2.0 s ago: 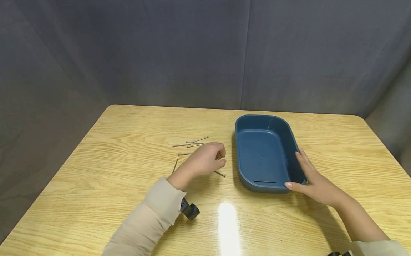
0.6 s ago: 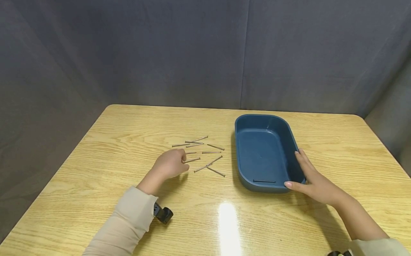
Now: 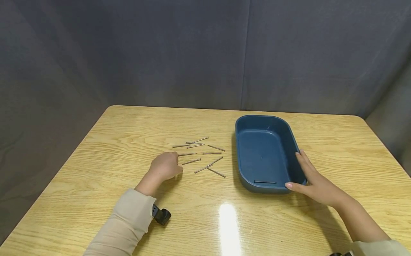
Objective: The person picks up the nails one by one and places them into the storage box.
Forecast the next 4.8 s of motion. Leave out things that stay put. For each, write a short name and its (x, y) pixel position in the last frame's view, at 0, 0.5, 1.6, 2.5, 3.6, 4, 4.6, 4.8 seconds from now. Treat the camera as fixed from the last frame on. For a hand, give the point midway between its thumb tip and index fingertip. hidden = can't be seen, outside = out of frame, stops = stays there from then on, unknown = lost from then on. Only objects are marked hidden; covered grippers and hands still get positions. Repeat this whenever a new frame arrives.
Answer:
long steel nail: hidden (176, 163) (178, 164) (183, 162) (202, 162) (209, 161) (220, 160) (223, 161)
left hand: (180, 166) (177, 167) (176, 167) (184, 161) (204, 159) (211, 158) (221, 158) (224, 158)

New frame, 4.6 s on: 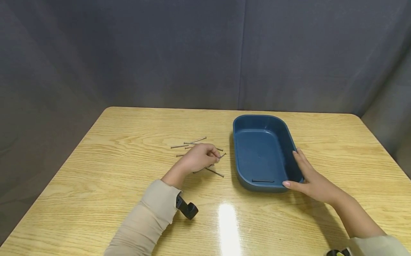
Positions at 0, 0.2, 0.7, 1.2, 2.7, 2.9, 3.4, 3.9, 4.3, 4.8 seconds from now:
long steel nail: (218, 160) (221, 160) (227, 160) (235, 160) (254, 160) (256, 161) (261, 163) (264, 165) (266, 167) (268, 170)
left hand: (219, 157) (222, 157) (230, 158) (236, 157) (254, 158) (256, 159) (260, 161) (263, 163) (265, 165) (266, 167)

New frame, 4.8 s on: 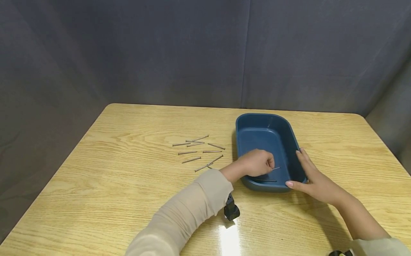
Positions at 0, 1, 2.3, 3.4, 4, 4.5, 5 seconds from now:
long steel nail: (271, 170) (272, 178) (270, 178) (272, 175) (267, 176) stops
left hand: (268, 167) (267, 172) (270, 171) (270, 169) (269, 170) (264, 167) (260, 164)

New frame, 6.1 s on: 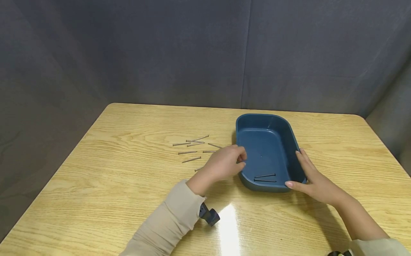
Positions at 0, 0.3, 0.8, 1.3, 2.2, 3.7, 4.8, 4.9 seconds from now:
long steel nail: (198, 170) (198, 170) (198, 170) (198, 170) (198, 170) (206, 164) stops
left hand: (244, 160) (237, 160) (227, 161) (220, 161) (207, 161) (202, 166) stops

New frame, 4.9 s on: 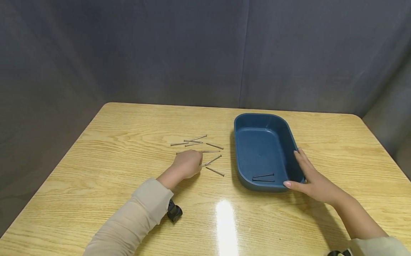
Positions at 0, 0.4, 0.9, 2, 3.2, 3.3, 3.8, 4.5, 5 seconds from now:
long steel nail: (205, 164) (208, 161) (215, 157) (234, 155) (250, 156) (251, 156) (257, 157) (263, 157) (267, 159)
left hand: (200, 164) (203, 162) (213, 158) (228, 157) (243, 158) (244, 157) (249, 158) (254, 158) (257, 160)

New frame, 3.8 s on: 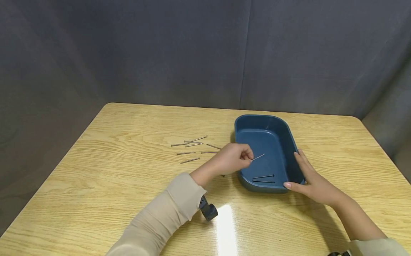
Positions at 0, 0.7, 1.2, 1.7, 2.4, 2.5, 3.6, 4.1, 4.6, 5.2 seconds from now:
long steel nail: (257, 158) (263, 158) (267, 160) (270, 162) (273, 165) (273, 165) (270, 170) stops
left hand: (249, 159) (254, 160) (258, 161) (261, 162) (265, 164) (265, 164) (262, 168) stops

